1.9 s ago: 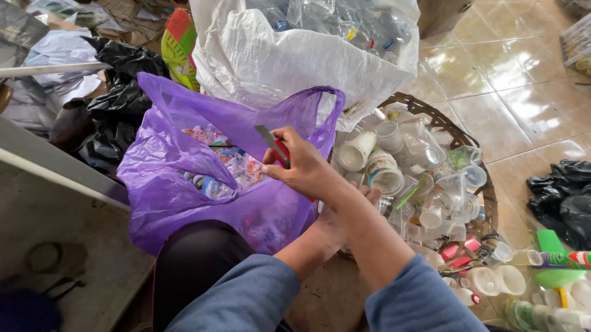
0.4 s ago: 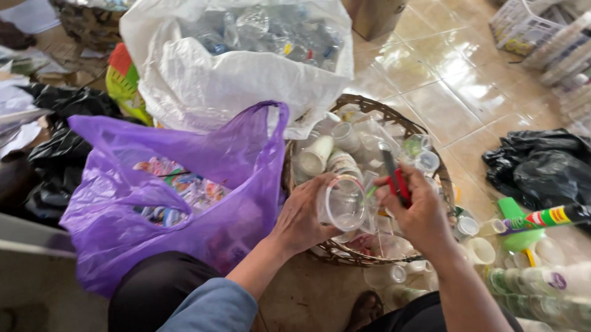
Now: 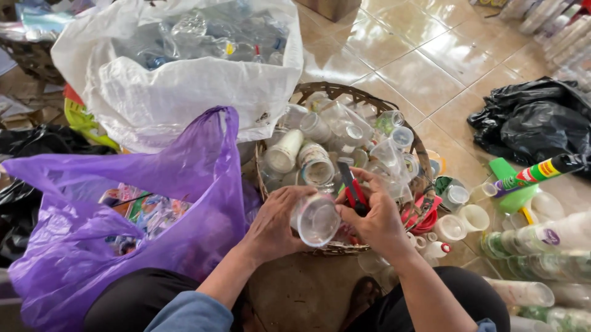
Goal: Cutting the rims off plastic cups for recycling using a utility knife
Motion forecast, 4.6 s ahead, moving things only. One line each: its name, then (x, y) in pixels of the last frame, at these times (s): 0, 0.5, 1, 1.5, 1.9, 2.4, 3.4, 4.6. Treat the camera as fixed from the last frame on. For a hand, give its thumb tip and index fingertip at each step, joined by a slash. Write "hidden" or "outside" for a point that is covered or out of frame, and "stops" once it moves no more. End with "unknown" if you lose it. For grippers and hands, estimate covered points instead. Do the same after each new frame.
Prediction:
red utility knife: (354, 191) (359, 191) (358, 193) (359, 205) (354, 210) (343, 227) (348, 197) (268, 175)
clear plastic cup: (314, 219) (317, 222) (316, 222) (304, 225) (292, 232) (286, 244) (303, 272) (296, 256)
left hand: (319, 244)/(316, 192) (321, 247)/(319, 203) (321, 250)/(321, 200) (303, 234)/(324, 199) (277, 224)/(314, 203) (282, 256)/(312, 224) (303, 307)/(331, 268) (292, 292)/(300, 241)
right hand: (336, 210)/(350, 169) (343, 207)/(357, 169) (344, 209)/(354, 166) (339, 216)/(366, 162) (331, 218)/(350, 164) (330, 247)/(324, 189) (324, 215)/(337, 169) (261, 194)/(256, 151)

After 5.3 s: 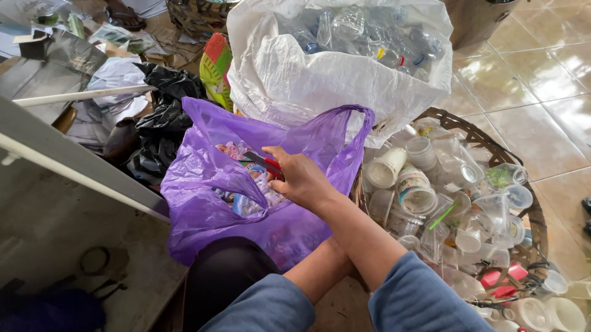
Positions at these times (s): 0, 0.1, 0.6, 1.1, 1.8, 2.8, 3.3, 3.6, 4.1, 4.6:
red utility knife: (268, 164) (269, 164) (417, 149) (437, 216) (439, 233) (456, 226) (438, 230) (423, 226) (413, 227) (414, 233)
clear plastic cup: (378, 236) (377, 230) (375, 199) (380, 210) (378, 212) (419, 266) (398, 262) (394, 262) (388, 263) (390, 267)
left hand: (359, 259)/(370, 230) (359, 253)/(369, 226) (367, 215)/(388, 181) (379, 222)/(389, 186) (381, 206)/(382, 192) (405, 308)/(435, 231) (409, 238)/(409, 238) (402, 232)/(400, 234) (396, 232)/(392, 236) (400, 235)/(394, 237)
right hand: (273, 188)/(263, 152) (277, 182)/(266, 150) (413, 165)/(412, 144) (441, 230)/(439, 205) (447, 249)/(442, 222) (438, 249)/(450, 200) (422, 249)/(439, 199) (413, 242)/(424, 202) (407, 243)/(416, 215) (409, 246)/(416, 222)

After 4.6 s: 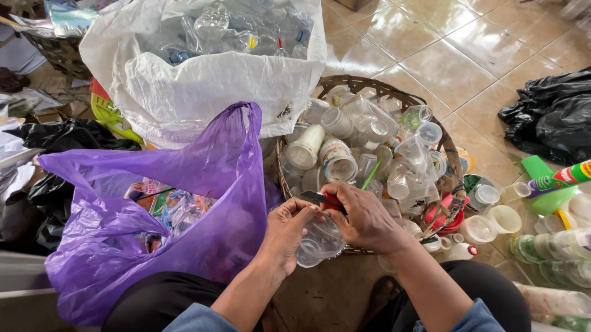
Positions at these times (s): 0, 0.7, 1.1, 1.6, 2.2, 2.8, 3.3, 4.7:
red utility knife: (328, 201) (338, 202) (341, 199) (352, 195) (350, 193) (344, 203) (335, 197) (357, 200)
clear plastic cup: (319, 240) (322, 247) (323, 249) (317, 225) (299, 201) (287, 200) (288, 201) (327, 232)
left hand: (319, 208)/(315, 211) (324, 216)/(321, 220) (324, 218)/(323, 220) (328, 276)/(320, 184) (305, 207)/(301, 175) (291, 196)/(300, 184) (295, 193)/(302, 187) (303, 230)/(336, 206)
right hand: (329, 215)/(326, 191) (333, 222)/(328, 199) (332, 225)/(330, 202) (341, 206)/(346, 182) (350, 198)/(348, 162) (342, 216)/(341, 192) (350, 216)/(343, 193) (341, 214)/(351, 207)

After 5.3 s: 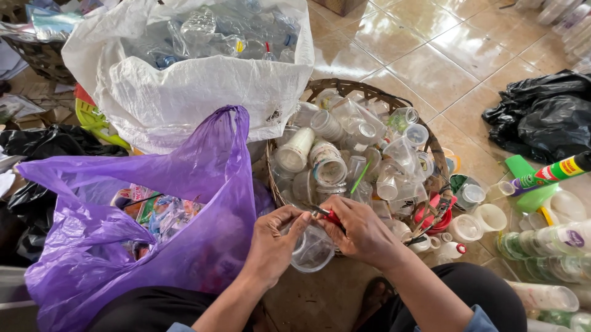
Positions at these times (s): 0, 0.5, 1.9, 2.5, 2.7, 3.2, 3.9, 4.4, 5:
red utility knife: (329, 217) (326, 225) (348, 216) (354, 202) (346, 221) (340, 223) (359, 209) (355, 226) (358, 250)
clear plastic cup: (309, 247) (313, 253) (313, 253) (315, 231) (311, 231) (307, 230) (319, 242) (322, 263) (319, 268)
left hand: (310, 220)/(313, 221) (311, 223)/(315, 225) (311, 225)/(317, 230) (318, 242)/(312, 211) (311, 237)/(312, 209) (296, 225)/(307, 207) (328, 267)/(325, 220) (325, 308)/(335, 248) (319, 304)/(329, 242)
right hand: (322, 225)/(324, 214) (324, 235)/(321, 220) (328, 232)/(327, 223) (351, 214)/(344, 202) (341, 230)/(333, 208) (334, 234)/(335, 218) (366, 215)/(355, 203) (354, 228)/(349, 231) (344, 242)/(339, 248)

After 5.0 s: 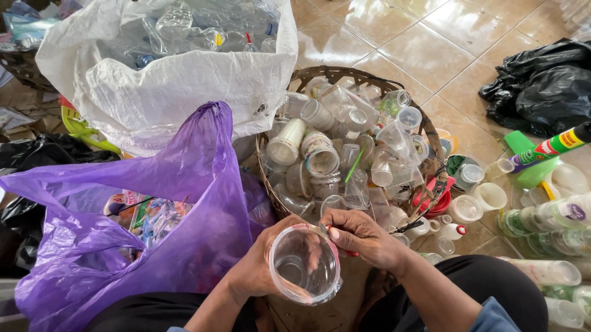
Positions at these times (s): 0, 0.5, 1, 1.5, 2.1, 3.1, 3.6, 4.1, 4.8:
red utility knife: (344, 242) (337, 248) (339, 247) (341, 233) (350, 218) (358, 233) (357, 225) (354, 241) (355, 254)
clear plastic cup: (302, 264) (296, 264) (296, 261) (282, 245) (301, 252) (298, 245) (305, 254) (296, 257) (292, 272)
left hand: (303, 300)/(312, 236) (302, 303)/(309, 245) (303, 290)/(307, 236) (291, 273)/(288, 223) (306, 279)/(307, 235) (305, 270)/(307, 222) (307, 284)/(317, 231) (295, 280)/(318, 236) (274, 284)/(321, 263)
right hand: (329, 235)/(325, 241) (326, 233)/(321, 241) (327, 238)/(327, 247) (351, 215)/(325, 227) (326, 239)/(316, 206) (331, 242)/(317, 203) (328, 228)/(320, 209) (341, 243)/(330, 231) (333, 248)/(334, 241)

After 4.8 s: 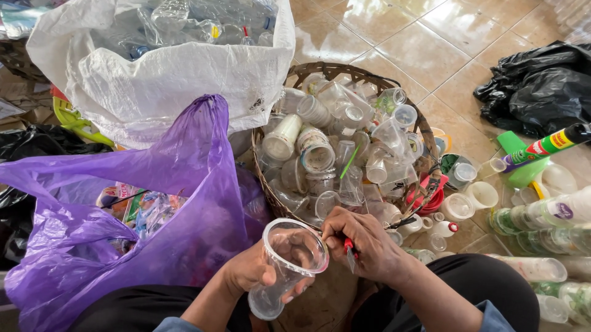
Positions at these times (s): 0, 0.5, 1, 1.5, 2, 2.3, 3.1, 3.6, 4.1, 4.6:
red utility knife: (349, 249) (360, 256) (354, 270) (350, 270) (354, 265) (351, 250) (355, 206) (154, 182) (301, 180) (321, 190)
clear plastic cup: (286, 266) (290, 275) (280, 271) (281, 273) (292, 301) (298, 306) (281, 268) (269, 226) (272, 205) (282, 220)
left hand: (268, 278)/(315, 258) (270, 299)/(318, 274) (253, 278)/(309, 271) (254, 276)/(311, 273) (275, 324)/(321, 302) outside/(324, 312) (289, 294)/(287, 244) (286, 226)/(274, 209) (280, 213)/(260, 177) (278, 255)/(277, 206)
right hand: (328, 242)/(329, 236) (334, 261)/(326, 248) (329, 268)/(322, 249) (326, 258)/(327, 250) (329, 267)/(335, 264) (329, 251)/(330, 246) (330, 205)/(328, 198) (166, 191)/(135, 163) (282, 197)/(276, 178) (294, 196)/(293, 185)

